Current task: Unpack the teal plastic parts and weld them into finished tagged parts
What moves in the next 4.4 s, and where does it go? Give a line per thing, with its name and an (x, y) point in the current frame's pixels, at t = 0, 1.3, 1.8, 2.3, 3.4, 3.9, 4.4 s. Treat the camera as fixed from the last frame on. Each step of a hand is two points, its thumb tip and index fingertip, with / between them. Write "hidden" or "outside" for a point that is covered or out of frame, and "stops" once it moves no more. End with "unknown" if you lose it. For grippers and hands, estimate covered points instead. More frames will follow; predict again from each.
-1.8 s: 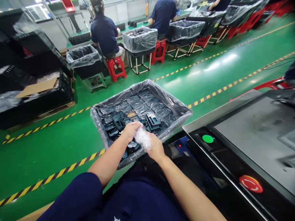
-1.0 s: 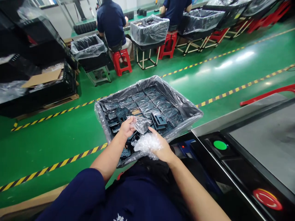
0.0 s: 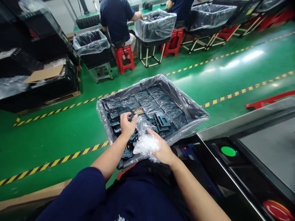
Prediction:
crumpled clear plastic wrap: (146, 144) (148, 140) (153, 134) (159, 127) (169, 134) (157, 138) (160, 142)
left hand: (136, 115)/(132, 115) (143, 118)/(142, 123) unknown
right hand: (147, 149)/(146, 130) (151, 140)/(150, 138) (149, 138)/(151, 129) (155, 128)/(158, 121) (162, 133)/(166, 127) (154, 142)/(153, 129) (153, 138)/(154, 138)

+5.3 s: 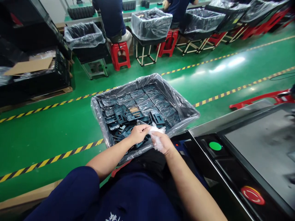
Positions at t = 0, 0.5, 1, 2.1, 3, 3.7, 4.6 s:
crumpled clear plastic wrap: (157, 136) (150, 128) (149, 134) (154, 131) (152, 127) (158, 129) (163, 145)
left hand: (150, 129)/(152, 130) (154, 131)/(150, 129) (148, 132)/(149, 129) (151, 135)/(149, 131) (151, 135)/(154, 132) (155, 137)/(158, 137) (165, 157)/(168, 143)
right hand: (151, 132)/(151, 134) (149, 133)/(151, 127) (149, 134)/(152, 129) (154, 136)/(153, 123) (156, 132)/(157, 128) (157, 129)/(161, 130) (168, 143)/(165, 137)

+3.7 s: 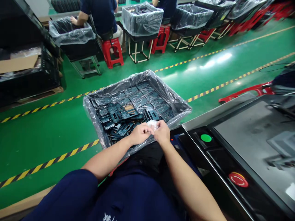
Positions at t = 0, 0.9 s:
crumpled clear plastic wrap: (153, 126) (158, 140)
left hand: (150, 134)/(153, 134) (160, 152)/(162, 139)
right hand: (151, 126)/(155, 126) (162, 139)/(159, 132)

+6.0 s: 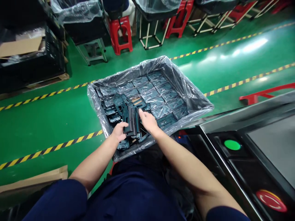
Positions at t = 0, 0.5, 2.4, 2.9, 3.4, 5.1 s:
stack of teal plastic parts: (131, 120) (126, 117) hidden hidden (136, 130) (144, 137)
teal plastic part: hidden (137, 106) (157, 142) (155, 144) (158, 145) (157, 141)
left hand: (128, 126)/(132, 122) (124, 122)/(126, 118) unknown
right hand: (139, 113)/(140, 117) (142, 109)/(140, 109) (166, 143)/(159, 143) (164, 149)/(156, 146) (160, 146)/(163, 140) (159, 147)/(163, 128)

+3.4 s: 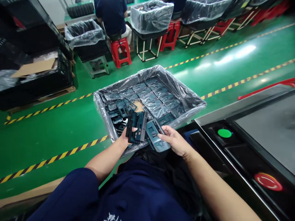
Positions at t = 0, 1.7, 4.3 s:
stack of teal plastic parts: (137, 126) (144, 130) (162, 171)
left hand: (137, 129)/(137, 129) (143, 131)/(149, 129) (160, 180)/(155, 152)
right hand: (158, 135)/(161, 132) (157, 135)/(159, 121) (161, 180)/(166, 156)

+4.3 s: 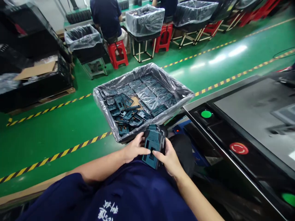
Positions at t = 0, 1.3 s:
stack of teal plastic parts: (153, 145) (124, 121)
left hand: (151, 149)/(148, 132) (116, 117)/(127, 119)
right hand: (152, 150)/(158, 135) (124, 104)/(128, 96)

